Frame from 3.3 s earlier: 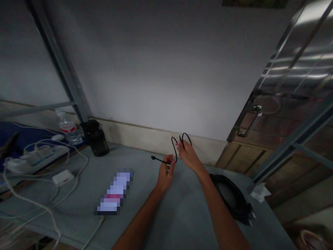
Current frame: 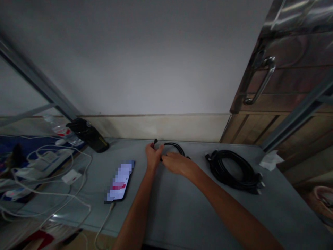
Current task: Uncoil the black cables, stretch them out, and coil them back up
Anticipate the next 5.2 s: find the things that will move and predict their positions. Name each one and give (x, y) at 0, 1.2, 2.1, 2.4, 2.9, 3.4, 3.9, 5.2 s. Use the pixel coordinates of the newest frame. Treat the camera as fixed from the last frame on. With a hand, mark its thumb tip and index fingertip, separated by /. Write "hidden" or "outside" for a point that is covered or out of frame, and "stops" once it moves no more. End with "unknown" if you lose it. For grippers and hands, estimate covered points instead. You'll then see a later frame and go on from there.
black cable: (172, 150) (169, 161) stops
black cable: hidden (228, 170) (202, 149) (196, 153) (200, 161) (195, 156) (172, 146) (183, 145)
left hand: (162, 143)/(157, 144) (163, 143)/(162, 143) (200, 172)/(192, 158) (184, 155)/(184, 156) (204, 183)/(195, 163) (192, 157)/(195, 156) (127, 143)/(135, 141) (111, 151)/(116, 149)
right hand: (166, 162)/(164, 164) (241, 174)/(238, 178) (224, 138)/(216, 144) (209, 149)/(205, 151) (213, 154)/(207, 156) (208, 155)/(199, 149) (228, 148)/(220, 145) (277, 159)/(273, 146)

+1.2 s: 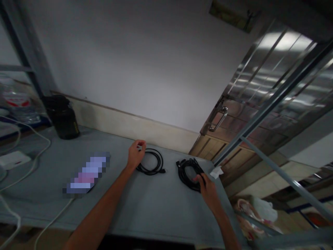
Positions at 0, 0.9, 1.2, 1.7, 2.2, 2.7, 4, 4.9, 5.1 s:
black cable: (191, 173) (179, 152) (173, 156) (174, 163) (171, 159) (156, 147) (166, 147) (161, 169) (169, 168)
left hand: (146, 144)/(145, 143) (173, 170)/(169, 159) (163, 156)/(163, 157) (174, 178)/(171, 163) (169, 158)/(170, 159) (118, 135)/(122, 136) (100, 137)/(104, 137) (147, 141)/(152, 141) (156, 146)/(161, 147)
right hand: (199, 175)/(196, 180) (194, 146)/(189, 150) (183, 154)/(178, 157) (184, 159)/(179, 162) (181, 159)/(174, 155) (195, 156)/(189, 154) (219, 167)/(219, 160) (196, 170)/(188, 168) (195, 167)/(188, 163)

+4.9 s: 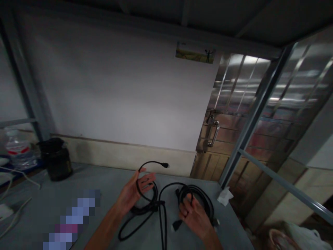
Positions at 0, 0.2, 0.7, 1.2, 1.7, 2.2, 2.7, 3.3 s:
black cable: (155, 205) (165, 202) (174, 203) (173, 197) (176, 197) (175, 197) (165, 203) (157, 191)
left hand: (139, 171)/(145, 170) (149, 176)/(155, 176) (158, 193)/(165, 187) (170, 202)/(172, 188) (174, 210)/(181, 194) (162, 196)/(166, 193) (165, 198)/(170, 206) unknown
right hand: (195, 201)/(187, 198) (193, 197)/(187, 191) (191, 190)/(186, 188) (187, 189)/(181, 185) (180, 195)/(178, 190) (187, 191)/(180, 197) (158, 226)/(160, 214) (158, 218)/(155, 209)

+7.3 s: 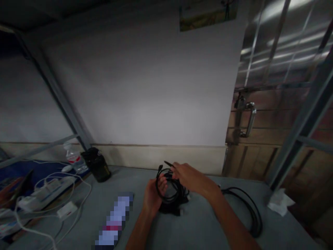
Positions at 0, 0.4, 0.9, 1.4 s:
black cable: (168, 183) (200, 161) (213, 168) (168, 176)
right hand: (174, 171)/(171, 176) (276, 124)/(257, 128) unknown

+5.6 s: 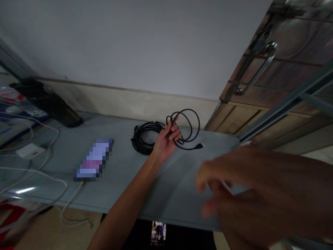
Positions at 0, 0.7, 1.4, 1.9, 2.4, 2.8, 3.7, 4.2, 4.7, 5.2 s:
black cable: (184, 129) (174, 127) (203, 106) (215, 108) (211, 112) (175, 133) (171, 125) (166, 124) (163, 119) (153, 128)
left hand: (173, 121)/(175, 118) (171, 122)/(172, 110) (162, 120)/(168, 113) (159, 123)/(163, 114) (162, 122)/(171, 117) (161, 119)/(176, 119) (156, 116)/(161, 118) (151, 116)/(157, 117) (150, 117)/(156, 124) (145, 125)/(143, 121)
right hand: (191, 170)/(197, 166) (175, 134)/(179, 138) (288, 65)/(263, 77) unknown

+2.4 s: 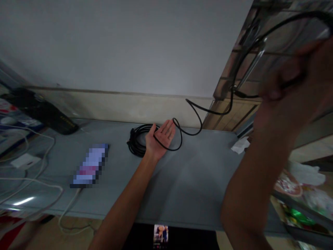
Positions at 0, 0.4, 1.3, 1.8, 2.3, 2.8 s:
black cable: (203, 111) (170, 134) (165, 127) (160, 126) (156, 121) (149, 130)
left hand: (157, 123)/(166, 118) (156, 121)/(170, 120) (150, 118)/(154, 120) (144, 118)/(150, 119) (143, 120)/(149, 127) (140, 128)/(138, 123)
right hand: (316, 37)/(272, 65) (173, 134)/(177, 139) (165, 146)/(166, 141) (161, 142)/(161, 137) (153, 145)/(154, 139) (146, 145)/(147, 142)

